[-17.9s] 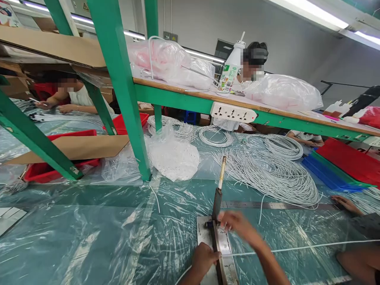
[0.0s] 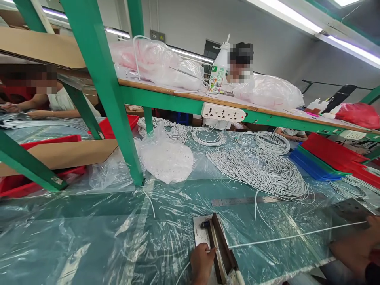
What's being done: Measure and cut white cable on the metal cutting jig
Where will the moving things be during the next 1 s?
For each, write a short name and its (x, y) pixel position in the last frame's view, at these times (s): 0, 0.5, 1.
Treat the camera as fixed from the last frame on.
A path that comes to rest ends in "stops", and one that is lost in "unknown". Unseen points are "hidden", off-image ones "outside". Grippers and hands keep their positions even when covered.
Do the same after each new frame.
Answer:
long white cable: (240, 245) (205, 249) hidden

